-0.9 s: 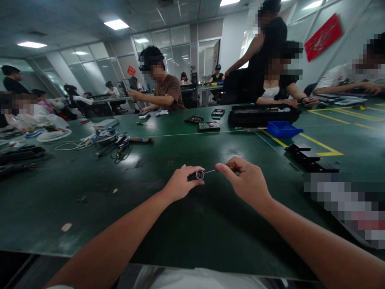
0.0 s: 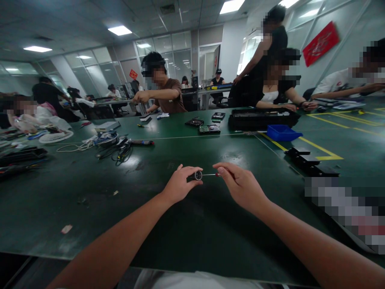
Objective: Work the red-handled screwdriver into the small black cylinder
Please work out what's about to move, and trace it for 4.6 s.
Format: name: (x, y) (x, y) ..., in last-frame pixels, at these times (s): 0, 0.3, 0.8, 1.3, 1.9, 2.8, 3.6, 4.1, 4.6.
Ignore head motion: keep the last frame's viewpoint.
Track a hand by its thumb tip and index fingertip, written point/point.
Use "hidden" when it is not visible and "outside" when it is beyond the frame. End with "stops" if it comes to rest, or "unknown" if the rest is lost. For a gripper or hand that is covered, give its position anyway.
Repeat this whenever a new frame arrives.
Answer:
red-handled screwdriver: (216, 174) (215, 173) (215, 172) (216, 173) (224, 168) (218, 171) (224, 170) (219, 170) (218, 171)
right hand: (220, 169)/(213, 166) (220, 169)/(214, 164) (218, 170)/(217, 166) (219, 169)/(216, 168) (230, 158)/(225, 164) (221, 165)/(219, 169) (229, 160)/(224, 165) (224, 163)/(221, 165) (222, 166)/(220, 168)

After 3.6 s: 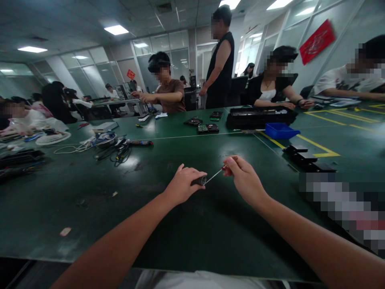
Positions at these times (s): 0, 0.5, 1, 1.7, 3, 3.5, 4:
red-handled screwdriver: (223, 169) (218, 169) (217, 169) (217, 171) (229, 160) stops
left hand: (203, 187)/(207, 175) (204, 187)/(205, 174) (203, 184)/(203, 173) (202, 183)/(202, 172) (206, 186)/(206, 177) (224, 198)/(225, 188) (223, 193)/(221, 189)
right hand: (228, 158)/(223, 164) (223, 162)/(220, 164) (221, 165)/(218, 167) (224, 164)/(215, 161) (238, 152)/(234, 156) stops

